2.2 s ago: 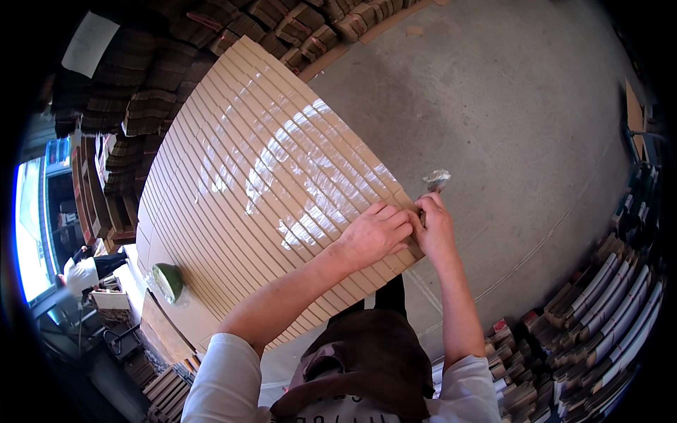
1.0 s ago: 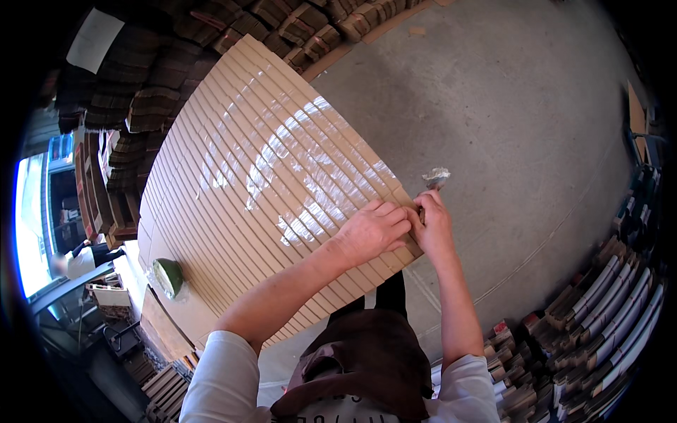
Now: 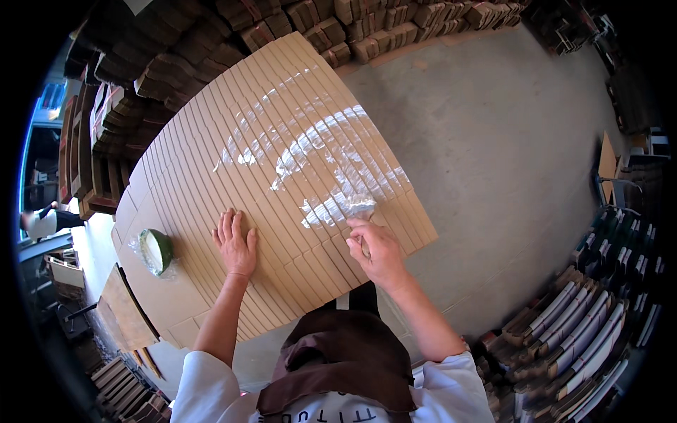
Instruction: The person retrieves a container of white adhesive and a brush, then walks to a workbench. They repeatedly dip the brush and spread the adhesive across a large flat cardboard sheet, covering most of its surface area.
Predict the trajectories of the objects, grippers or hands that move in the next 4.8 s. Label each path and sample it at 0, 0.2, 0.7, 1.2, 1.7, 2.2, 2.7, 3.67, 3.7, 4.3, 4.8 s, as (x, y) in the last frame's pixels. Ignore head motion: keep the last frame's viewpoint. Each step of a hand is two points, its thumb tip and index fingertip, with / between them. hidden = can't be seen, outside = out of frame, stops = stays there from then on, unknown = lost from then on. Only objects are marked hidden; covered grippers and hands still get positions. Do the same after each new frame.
glue brush: (361, 215) (394, 185) (406, 149) (391, 120) (301, 165) (349, 63) (322, 68) (266, 175) (270, 163) (308, 122) (306, 249)
right hand: (353, 240)/(359, 233) (394, 199)/(396, 198) (386, 182)/(385, 173) (373, 142)/(373, 134) (307, 161)/(310, 159) (336, 79)/(339, 82) (318, 81)/(320, 82) (279, 167)/(282, 168) (282, 158)/(286, 159) (304, 147)/(310, 149) (317, 262)/(318, 254)

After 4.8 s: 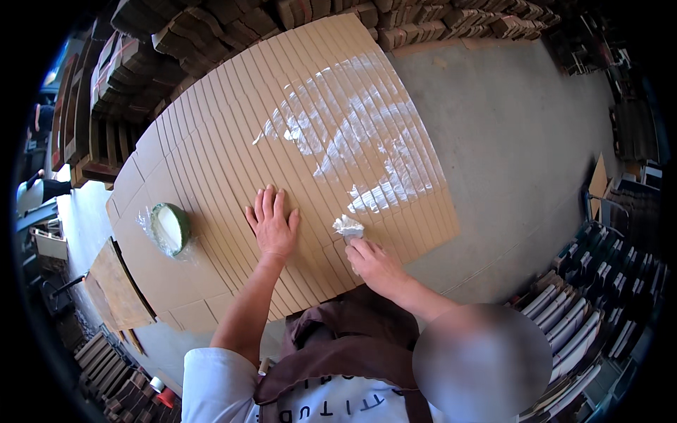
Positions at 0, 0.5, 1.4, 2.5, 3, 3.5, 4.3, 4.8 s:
glue brush: (350, 233) (407, 141) (456, 176) (439, 123) (398, 88) (362, 67) (380, 49) (331, 78)
right hand: (361, 246)/(361, 238) (389, 165)/(387, 168) (463, 186)/(462, 179) (422, 147)/(419, 143) (401, 108)/(398, 104) (372, 81)/(365, 73) (382, 59)/(380, 52) (347, 89)/(340, 81)

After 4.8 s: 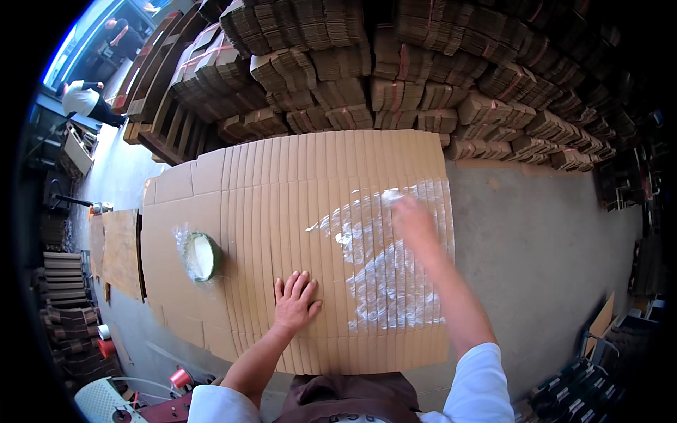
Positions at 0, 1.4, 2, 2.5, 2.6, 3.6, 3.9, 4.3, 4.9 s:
glue brush: (394, 199) (429, 188) (349, 204) (353, 189) (335, 197) (326, 255) (375, 218) (413, 257) (356, 272)
right hand: (404, 215)/(400, 206) (425, 198)/(426, 189) (361, 220)/(358, 217) (344, 207)/(344, 205) (342, 209)/(341, 207) (345, 262)/(338, 256) (360, 239)/(359, 236) (413, 267)/(417, 257) (365, 286)/(362, 278)

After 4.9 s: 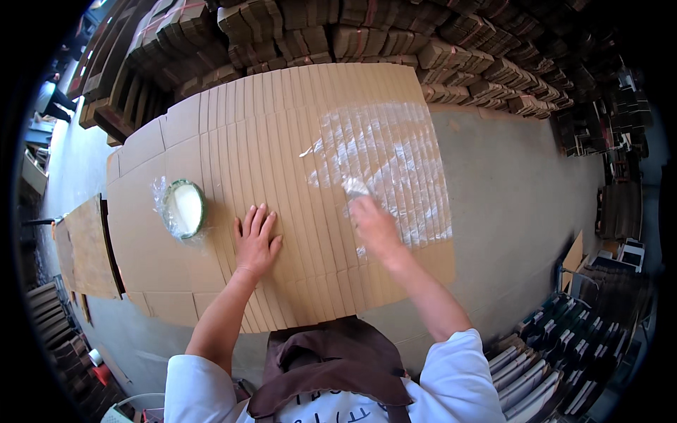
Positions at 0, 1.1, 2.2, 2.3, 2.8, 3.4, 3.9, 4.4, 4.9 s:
glue brush: (358, 192) (418, 129) (346, 229) (376, 195) (410, 209) (463, 216) (446, 233) (331, 273) (428, 248)
right hand: (369, 205)/(365, 198) (419, 141)/(419, 135) (362, 229)/(360, 225) (388, 211)/(386, 207) (410, 228)/(410, 221) (450, 228)/(450, 222) (449, 245)/(450, 239) (345, 287)/(345, 277) (418, 266)/(418, 255)

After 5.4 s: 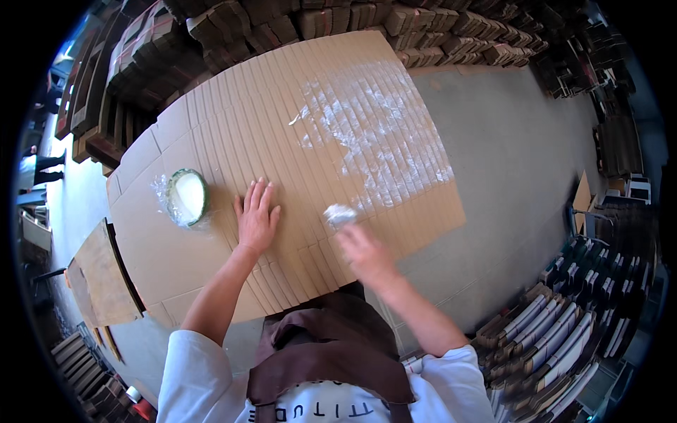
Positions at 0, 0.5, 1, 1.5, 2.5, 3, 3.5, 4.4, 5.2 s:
glue brush: (342, 219) (327, 209) (325, 191) (363, 141) (384, 83) (425, 99) (416, 109) (446, 127) (444, 182)
right hand: (349, 247)/(347, 232) (358, 202)/(355, 196) (341, 182)/(342, 182) (342, 176)/(340, 174) (375, 96)/(370, 100) (416, 111)/(415, 113) (424, 117)/(425, 116) (439, 146)/(437, 144) (445, 202)/(442, 194)

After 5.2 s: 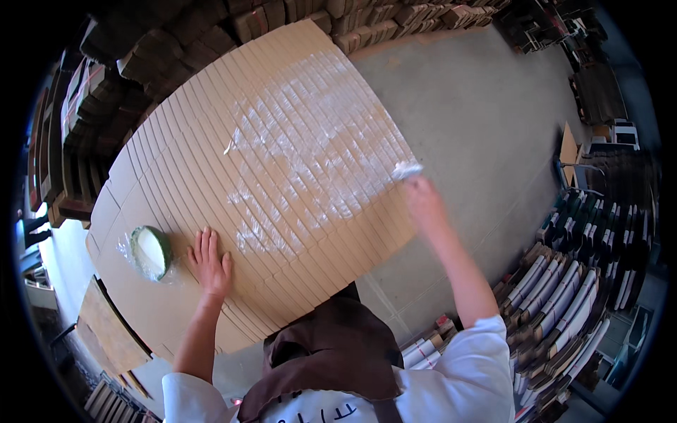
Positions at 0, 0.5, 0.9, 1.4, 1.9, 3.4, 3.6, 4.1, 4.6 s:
glue brush: (408, 173) (387, 188) (408, 177) (395, 127) (230, 178) (242, 90) (214, 132) (192, 158) (200, 131)
left hand: (225, 256)/(212, 232) (226, 255)/(212, 232) (228, 254)/(214, 230) (233, 251)/(219, 227) (237, 258)/(222, 235) (248, 257)/(232, 235) stops
right hand: (413, 196)/(408, 187) (392, 215)/(387, 208) (393, 208)/(391, 200) (385, 134)/(383, 135) (242, 179)/(240, 176) (232, 102)/(239, 107) (223, 131)/(229, 129) (193, 148)/(196, 149) (199, 154)/(204, 156)

